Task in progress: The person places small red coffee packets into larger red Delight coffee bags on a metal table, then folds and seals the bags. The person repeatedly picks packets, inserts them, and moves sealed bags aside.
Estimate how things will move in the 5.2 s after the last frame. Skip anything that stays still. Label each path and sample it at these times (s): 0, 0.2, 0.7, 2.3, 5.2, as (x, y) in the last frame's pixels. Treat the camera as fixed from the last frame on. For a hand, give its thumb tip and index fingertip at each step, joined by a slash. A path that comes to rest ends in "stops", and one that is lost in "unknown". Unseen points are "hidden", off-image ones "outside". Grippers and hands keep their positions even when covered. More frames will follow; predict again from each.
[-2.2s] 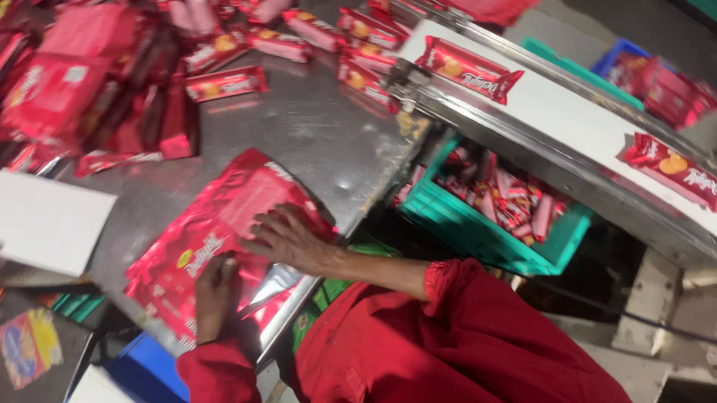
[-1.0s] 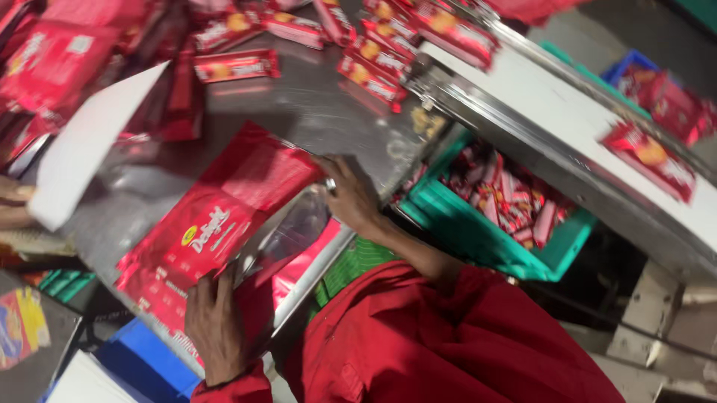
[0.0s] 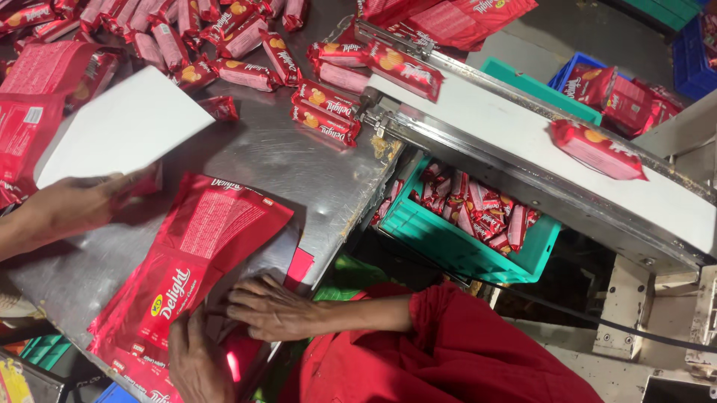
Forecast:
large red Delight bag: (202, 263) (201, 263) (212, 263) (196, 257) (198, 247)
left hand: (203, 334)/(200, 303) (206, 324)/(193, 304) (216, 320)/(201, 305) (221, 345)/(216, 315) (228, 329)/(217, 315)
right hand: (251, 336)/(229, 314) (261, 363)/(227, 343) (258, 348)/(231, 331) (339, 258)/(325, 248) unknown

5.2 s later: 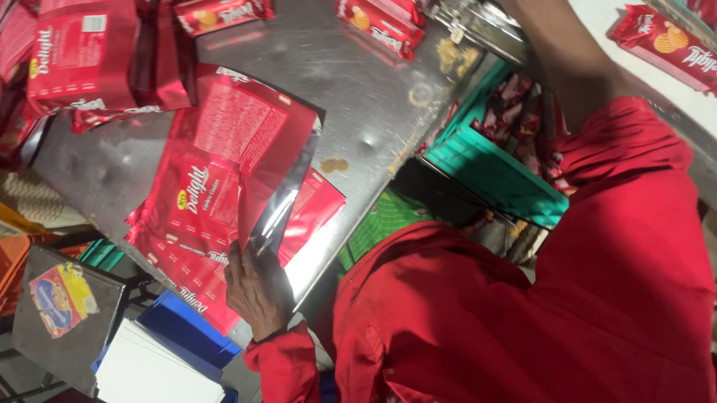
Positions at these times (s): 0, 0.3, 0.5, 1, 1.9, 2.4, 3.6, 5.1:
large red Delight bag: (230, 168) (223, 162) (221, 161) (258, 147) (268, 140) (240, 155) stops
pair of small red packets: hidden (447, 19) (374, 136) (349, 180) (271, 166) hidden hidden hidden
left hand: (264, 253)/(253, 239) (268, 251)/(232, 217) (273, 242)/(231, 206) (312, 237)/(292, 193) (260, 231)/(224, 177) (251, 260)/(260, 235) (275, 253)/(268, 233) (242, 266)/(239, 232)

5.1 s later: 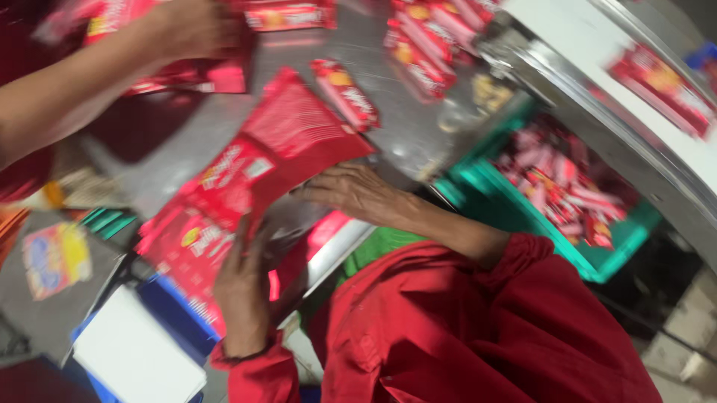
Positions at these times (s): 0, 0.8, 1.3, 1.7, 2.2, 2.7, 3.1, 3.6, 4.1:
small red packet: (663, 92) (498, 74) hidden hidden hidden hidden hidden hidden hidden
small red packet: hidden hidden hidden hidden hidden (707, 140) (607, 61) (296, 217) hidden
left hand: (258, 259)/(263, 224) (272, 250)/(251, 206) (273, 249)/(273, 209) (293, 252)/(297, 229) (290, 257)/(293, 242) (265, 271)/(271, 247) (258, 262)/(261, 234) (259, 259)/(267, 221) (265, 262)/(268, 226)
right hand: (329, 187)/(311, 180) (483, 110)/(469, 69) (287, 198)/(278, 182) (311, 182)/(314, 182) (338, 166)/(335, 139) (553, 62)/(563, 31) (589, 93)/(632, 38) (317, 209)/(302, 195) (562, 83)/(576, 45)

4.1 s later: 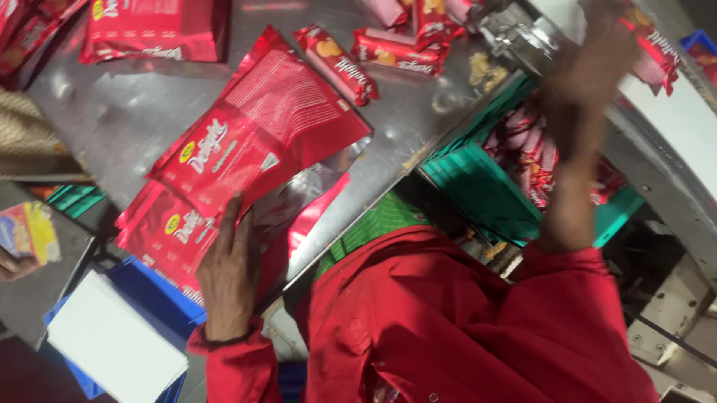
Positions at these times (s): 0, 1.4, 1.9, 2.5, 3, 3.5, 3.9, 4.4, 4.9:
large red Delight bag: (258, 134) (245, 139) (252, 135) (249, 132) (250, 125) (242, 127) (222, 124) (230, 129) (235, 137)
small red packet: hidden (694, 135) (644, 63) (326, 146) hidden hidden hidden hidden hidden
small red packet: hidden hidden hidden hidden (622, 41) (458, 81) (298, 200) (309, 165) hidden
left hand: (246, 245)/(249, 207) (255, 244)/(262, 221) (234, 248)/(242, 214) (261, 247)/(268, 217) (261, 255)/(249, 216) (278, 228)/(256, 193) (286, 230)/(265, 187) (298, 221)/(292, 190) (304, 219)/(297, 192)
right hand: (558, 60)/(576, 19) (366, 164)/(352, 158) (629, 97)/(658, 56) (333, 149)/(318, 136) (627, 57)/(658, 18) (440, 128)/(444, 96) (309, 181)/(285, 167) (315, 177)/(302, 156) (318, 169)/(317, 133)

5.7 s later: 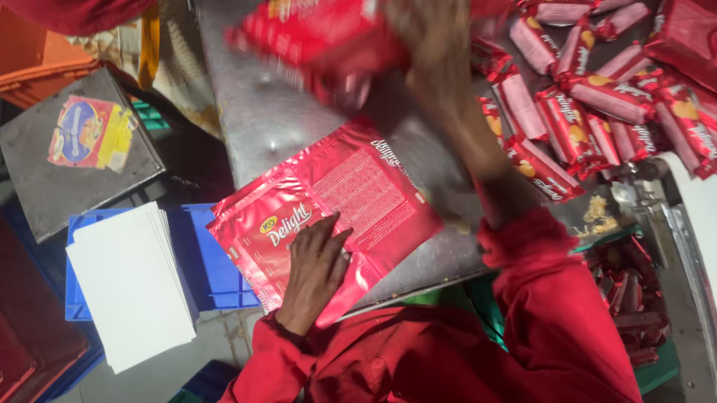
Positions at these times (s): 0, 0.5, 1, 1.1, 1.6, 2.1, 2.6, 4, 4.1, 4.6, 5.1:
large red Delight bag: (347, 34) outside outside outside hidden hidden hidden hidden hidden hidden hidden
large red Delight bag: (325, 218) (325, 218) (325, 218) (325, 218) (341, 193) (357, 209) (355, 193) (362, 170) stops
small red packet: (543, 174) (543, 174) (519, 166) (507, 132) hidden hidden hidden hidden hidden hidden hidden
small red packet: (571, 132) (571, 132) (557, 133) (550, 108) hidden hidden hidden hidden hidden hidden hidden
pair of small red packets: hidden hidden hidden hidden hidden hidden hidden outside (715, 271) (698, 178) (476, 271)
left hand: (349, 255)/(348, 228) (344, 273)/(357, 250) (340, 267)/(356, 246) (339, 267)/(356, 246) (352, 218)/(350, 218) (383, 264)/(385, 249) (318, 294)/(333, 255) (313, 264)/(326, 222) (317, 264)/(331, 217) (322, 264)/(336, 210) (349, 255)/(361, 205)
right hand: (415, 53)/(395, 18) (416, 71)/(416, 35) (497, 176)/(540, 145) (491, 143)/(529, 112) (447, 155)/(452, 130) (406, 227)/(397, 210) (515, 214)/(537, 191) (712, 287)/outside (712, 278)/outside (691, 201)/outside (478, 251)/(461, 233)

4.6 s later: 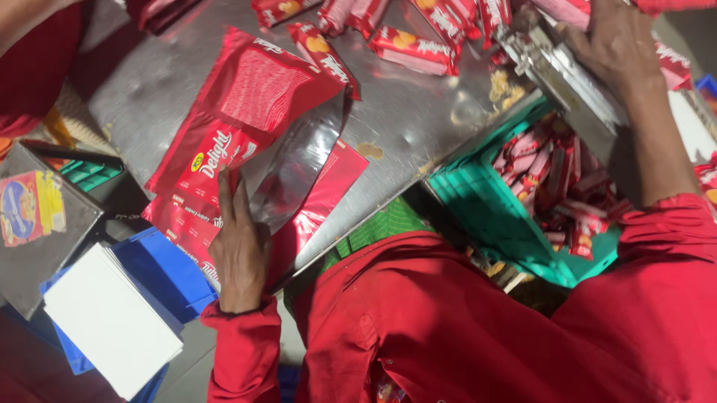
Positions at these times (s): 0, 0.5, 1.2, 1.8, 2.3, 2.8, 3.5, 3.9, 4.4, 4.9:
large red Delight bag: (247, 129) (250, 127) (275, 136) (268, 121) (269, 124) (267, 127) (273, 133) (278, 133) (283, 126) (289, 131)
pair of small red packets: (577, 11) (395, 181) (270, 144) hidden hidden hidden hidden hidden hidden hidden
small red packet: hidden hidden hidden (622, 49) outside (295, 153) hidden hidden hidden hidden
small red packet: hidden hidden hidden hidden hidden hidden (649, 96) (563, 74) hidden hidden
left hand: (253, 231)/(237, 175) (281, 214)/(266, 163) (263, 212)/(228, 152) (264, 223)/(270, 198) (243, 228)/(245, 184) (236, 243)/(234, 187) (240, 242)/(240, 191) (257, 228)/(233, 180) (266, 237)/(272, 190) (284, 245)/(293, 210)
right hand: (579, 37)/(598, 12) (383, 160)/(374, 153) (303, 129)/(308, 113) (281, 177)/(269, 154) (529, 10)/outside (304, 159)/(284, 147) (648, 127)/(684, 92) (542, 105)/(531, 76) (285, 170)/(264, 153) (314, 172)/(293, 140)

